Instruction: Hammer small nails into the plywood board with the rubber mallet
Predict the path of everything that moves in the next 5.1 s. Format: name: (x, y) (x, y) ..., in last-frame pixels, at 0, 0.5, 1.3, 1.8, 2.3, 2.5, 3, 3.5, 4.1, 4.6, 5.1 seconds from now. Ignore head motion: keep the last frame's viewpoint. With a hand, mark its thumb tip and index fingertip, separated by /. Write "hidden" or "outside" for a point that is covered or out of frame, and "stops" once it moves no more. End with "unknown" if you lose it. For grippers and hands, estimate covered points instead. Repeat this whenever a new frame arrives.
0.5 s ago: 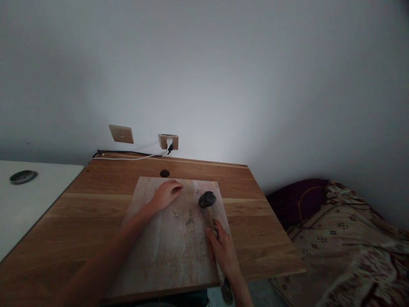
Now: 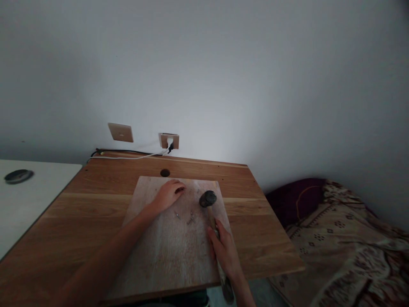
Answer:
rubber mallet: (214, 229) (196, 211) (215, 236) (215, 235) (215, 234) (215, 234) (201, 223) (187, 212) (204, 227) stops
small nail: hidden hidden (189, 204) (187, 203) (175, 188) (178, 188) (178, 188) (173, 186) hidden hidden hidden
small nail: hidden hidden hidden hidden (178, 216) (178, 216) (178, 216) (179, 215) (181, 214) (167, 186) (170, 190)
left hand: (183, 192)/(186, 191) (180, 192)/(186, 182) (185, 204)/(189, 203) (184, 204)/(189, 205) (174, 190)/(177, 189) (175, 190)/(178, 190) (175, 191)/(179, 188) (172, 191)/(180, 181) (176, 217)/(177, 219) (165, 188)/(167, 191) (168, 190)/(172, 194)
right hand: (210, 226)/(208, 221) (191, 211)/(191, 207) (211, 231)/(209, 228) unknown

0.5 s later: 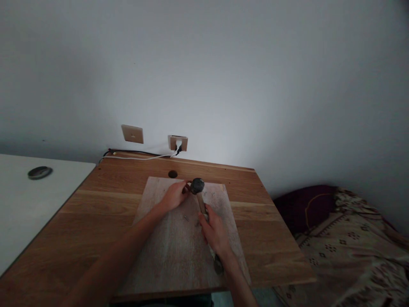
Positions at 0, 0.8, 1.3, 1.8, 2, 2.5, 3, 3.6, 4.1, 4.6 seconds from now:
rubber mallet: (204, 213) (223, 239) (223, 238) (223, 237) (223, 237) (209, 225) (195, 213) (211, 230) stops
small nail: hidden (197, 205) (195, 205) (183, 189) (185, 189) (185, 189) (180, 187) hidden hidden hidden
small nail: hidden hidden hidden (185, 217) (185, 217) (185, 217) (187, 216) (189, 215) (175, 186) (178, 191)
left hand: (187, 193)/(193, 184) (192, 205)/(196, 205) (191, 206)/(197, 207) (181, 191)/(184, 190) (182, 191)/(185, 191) (182, 192)/(186, 190) (179, 192)/(187, 183) (183, 218)/(185, 220) (173, 189)/(174, 192) (176, 191)/(179, 195)
right hand: (199, 212)/(198, 209) (218, 234)/(216, 230) unknown

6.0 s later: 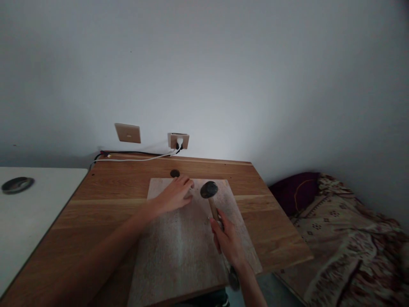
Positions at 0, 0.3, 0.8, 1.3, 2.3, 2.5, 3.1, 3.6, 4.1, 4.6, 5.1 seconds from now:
rubber mallet: (217, 219) (230, 229) (230, 228) (230, 229) (196, 211) (190, 209) (204, 217) (214, 224) (214, 223) (193, 214) (184, 214)
small nail: hidden (211, 223) (199, 206) (178, 187) (177, 184) (174, 184) hidden hidden hidden hidden hidden
small nail: hidden hidden hidden (191, 205) hidden hidden (188, 197) (176, 182) (171, 187) (171, 187) (166, 186)
left hand: (189, 199)/(193, 192) (207, 226)/(209, 227) (195, 209)/(197, 214) (174, 189)/(175, 193) (175, 191)/(180, 185) (173, 192)/(180, 183) (185, 200)/(187, 196) (173, 190)/(175, 191) (165, 192)/(168, 196) (169, 193)/(176, 186) (167, 193)/(175, 186)
right hand: (211, 218)/(210, 213) (226, 226)/(224, 223) (225, 226)/(223, 223) (225, 226)/(223, 223) (190, 211)/(188, 207) (184, 212)/(182, 207) unknown

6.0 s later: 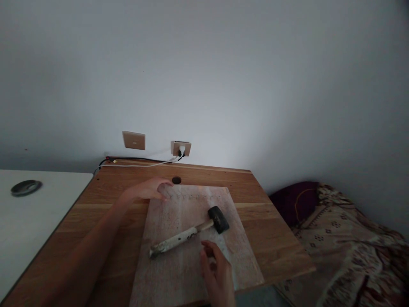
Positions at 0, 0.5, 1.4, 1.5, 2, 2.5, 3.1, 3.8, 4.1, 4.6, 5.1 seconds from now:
plywood board: (194, 236) (215, 236) (254, 226) (256, 226) (256, 225) (256, 224) (254, 224) (224, 231) (196, 237) (196, 240) (196, 240)
left hand: (166, 200)/(172, 187) (176, 201)/(179, 180) (230, 264)/(234, 239) (232, 262)/(234, 238) (232, 267)/(231, 246) (228, 257)/(230, 241) (228, 257)/(232, 245) (181, 270)/(186, 257) (141, 272)/(144, 262) (165, 202)/(170, 196) (168, 185)/(164, 190)
right hand: (203, 250)/(201, 242) (235, 258)/(230, 243) (300, 262)/(292, 250) (302, 259)/(299, 247) (307, 261)/(306, 248) (306, 259)/(309, 249) (306, 259)/(308, 249) (286, 269)/(286, 254) (258, 241)/(254, 235) (219, 191)/(218, 192) (207, 195)/(209, 196)

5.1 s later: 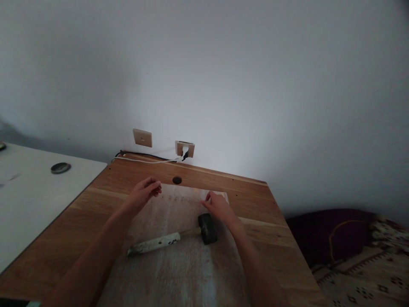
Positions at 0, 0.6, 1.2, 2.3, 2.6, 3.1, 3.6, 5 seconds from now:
left hand: (161, 184)/(158, 187) (170, 197)/(168, 199) (175, 199)/(171, 200) (179, 194)/(174, 199) (180, 187)/(176, 196) (188, 193)/(184, 196) (175, 207)/(179, 207) (178, 198)/(179, 205)
right hand: (204, 201)/(207, 202) (208, 190)/(209, 195) (197, 200)/(199, 204) (199, 185)/(199, 195) (230, 200)/(230, 205) (236, 226)/(231, 236) (164, 210)/(164, 217) (211, 227)/(205, 227)

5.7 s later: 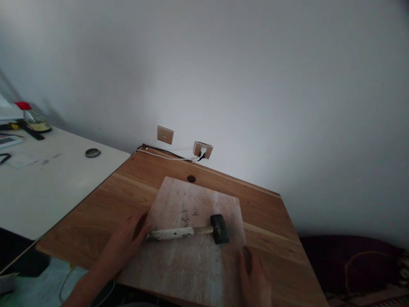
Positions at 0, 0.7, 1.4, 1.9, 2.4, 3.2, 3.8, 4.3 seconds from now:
rubber mallet: (192, 231) (192, 231) (192, 231) (192, 231) (198, 235) (142, 204) (153, 210) (164, 212)
plywood board: (193, 237) (148, 213) (145, 215) (196, 243) (199, 243) (198, 243) (204, 234) (206, 235)
left hand: (150, 222)/(151, 214) (105, 186)/(103, 189) (111, 195)/(104, 189) (161, 237)/(160, 220) (187, 239)/(183, 235) (138, 218)/(129, 229) (145, 224)/(141, 232) (154, 225)/(151, 233)
right hand: (241, 252)/(243, 248) (191, 235)/(193, 228) (190, 235)/(190, 228) (249, 266)/(249, 259) (249, 275)/(250, 263) (212, 239)/(217, 223) (219, 224)/(220, 214) (217, 212)/(209, 213)

